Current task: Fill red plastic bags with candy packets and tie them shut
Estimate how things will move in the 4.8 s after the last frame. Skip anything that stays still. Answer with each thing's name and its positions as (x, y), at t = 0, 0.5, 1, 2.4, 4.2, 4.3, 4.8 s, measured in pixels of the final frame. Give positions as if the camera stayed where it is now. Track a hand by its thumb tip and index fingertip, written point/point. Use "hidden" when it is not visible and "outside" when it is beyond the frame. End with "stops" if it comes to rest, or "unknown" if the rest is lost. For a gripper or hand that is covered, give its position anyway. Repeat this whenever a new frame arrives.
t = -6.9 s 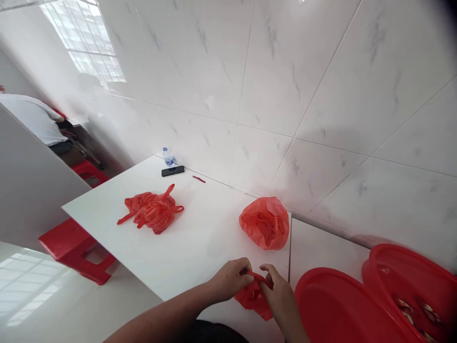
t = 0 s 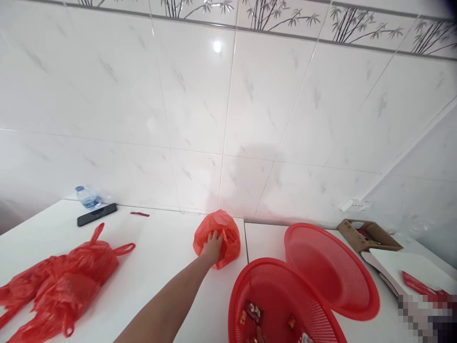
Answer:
red bag stuffed with spare bags: hidden hidden (203, 255) (222, 227) stops
red plastic bag: hidden hidden hidden (200, 265) (205, 299) (205, 299) (201, 305)

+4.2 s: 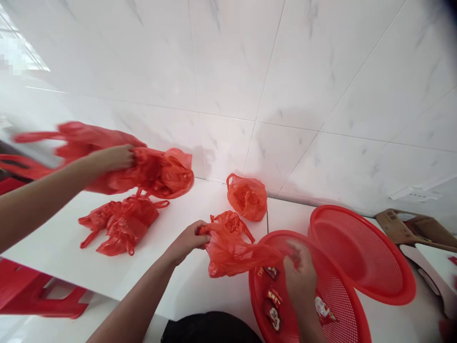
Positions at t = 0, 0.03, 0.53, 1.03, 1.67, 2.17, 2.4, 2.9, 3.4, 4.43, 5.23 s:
red plastic bag: (234, 252) (234, 253) (230, 256) (210, 247) (219, 257) (214, 265) (212, 264) (218, 252) (225, 255) (224, 254) (216, 255)
dark brown candy packets: (273, 295) (273, 295) (273, 295) (273, 295) (271, 284) (252, 277) (211, 285) (229, 267) (236, 260) hidden hidden
red and white candy packets: (323, 310) (323, 310) (323, 310) (323, 310) (323, 310) (323, 310) (323, 310) (323, 310) (300, 301) (232, 253) (225, 255)
red and gold candy packet: (274, 298) (274, 298) (274, 298) (274, 298) (274, 298) (274, 298) (274, 298) (274, 298) (274, 298) (268, 294) (209, 254)
left hand: (213, 237)/(211, 234) (215, 239)/(213, 236) (214, 240)/(210, 239) (199, 220)/(190, 232) (205, 229)/(201, 238) (206, 240)/(211, 234) (214, 244)/(215, 245) (217, 240)/(215, 247) (213, 240)/(218, 231) (210, 242)/(216, 227) (200, 242)/(205, 226)
right hand: (284, 255)/(284, 245) (283, 255)/(282, 245) (232, 275)/(228, 260) (278, 312)/(262, 270) (266, 287)/(258, 278) (265, 268)/(269, 266) (232, 263)/(234, 257) (289, 273)/(289, 257) (298, 292)/(297, 288) (271, 299)/(270, 287) (248, 277)/(238, 260)

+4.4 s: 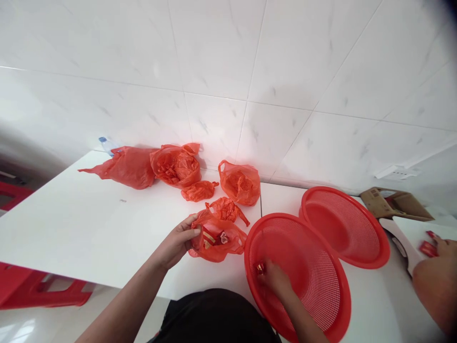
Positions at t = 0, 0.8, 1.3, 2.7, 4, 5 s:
red plastic bag: (217, 239) (210, 240) (197, 237) (223, 262) (216, 250) (130, 216)
red and white candy packets: (224, 238) (218, 239) (209, 247) hidden hidden hidden
red and gold candy packet: (261, 270) (204, 239) hidden hidden hidden hidden
left hand: (202, 229)/(208, 214) (192, 229)/(197, 213) (170, 211)/(169, 212) (216, 248)/(222, 244) (184, 251)/(189, 250) (131, 222)/(127, 212)
right hand: (263, 273)/(263, 263) (242, 257)/(232, 243) (234, 248)/(225, 247) (226, 250)/(219, 247) (248, 235)/(245, 233) (253, 241)/(249, 236)

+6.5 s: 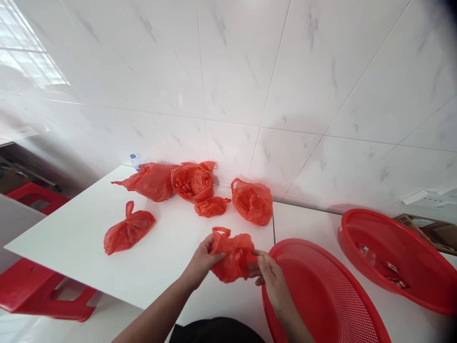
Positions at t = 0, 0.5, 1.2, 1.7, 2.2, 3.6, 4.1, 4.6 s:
red plastic colander basket: (323, 295) (323, 295) (323, 295) (323, 295) (323, 295) (323, 295) (332, 285) (397, 247)
red plastic colander basket: (398, 260) (398, 260) (398, 260) (398, 260) (398, 260) (224, 241) (241, 251) (258, 261)
red plastic bag: (232, 255) (259, 263) (239, 283) (235, 272) (231, 263) hidden hidden hidden
red candy packets: (368, 254) (368, 254) (368, 254) (368, 254) (368, 254) (216, 246) (227, 250) (240, 256)
dark red candy packet: (398, 283) (398, 283) (398, 283) (398, 283) (398, 283) (251, 256) (259, 266) (266, 275)
left hand: (228, 253)/(228, 244) (231, 302)/(235, 281) (221, 251)/(229, 251) unknown

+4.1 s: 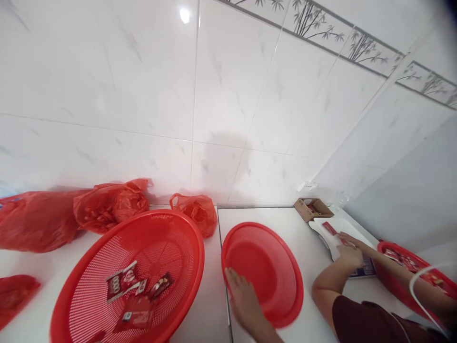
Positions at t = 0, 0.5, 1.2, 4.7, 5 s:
red plastic colander basket: (262, 272) (291, 226) stops
red plastic colander basket: (183, 277) (202, 280) (270, 292) stops
red plastic bag: hidden hidden (179, 283) (185, 317) (185, 316)
red candy packets: (172, 282) (185, 282) (246, 276) (182, 300) (182, 300)
dark red candy packet: (198, 286) (210, 291) (261, 309) (238, 274) (222, 267)
right hand: (233, 293)/(226, 267) (246, 282)/(240, 273) (283, 292)/(292, 281) (237, 272)/(237, 268) (218, 273)/(220, 259)

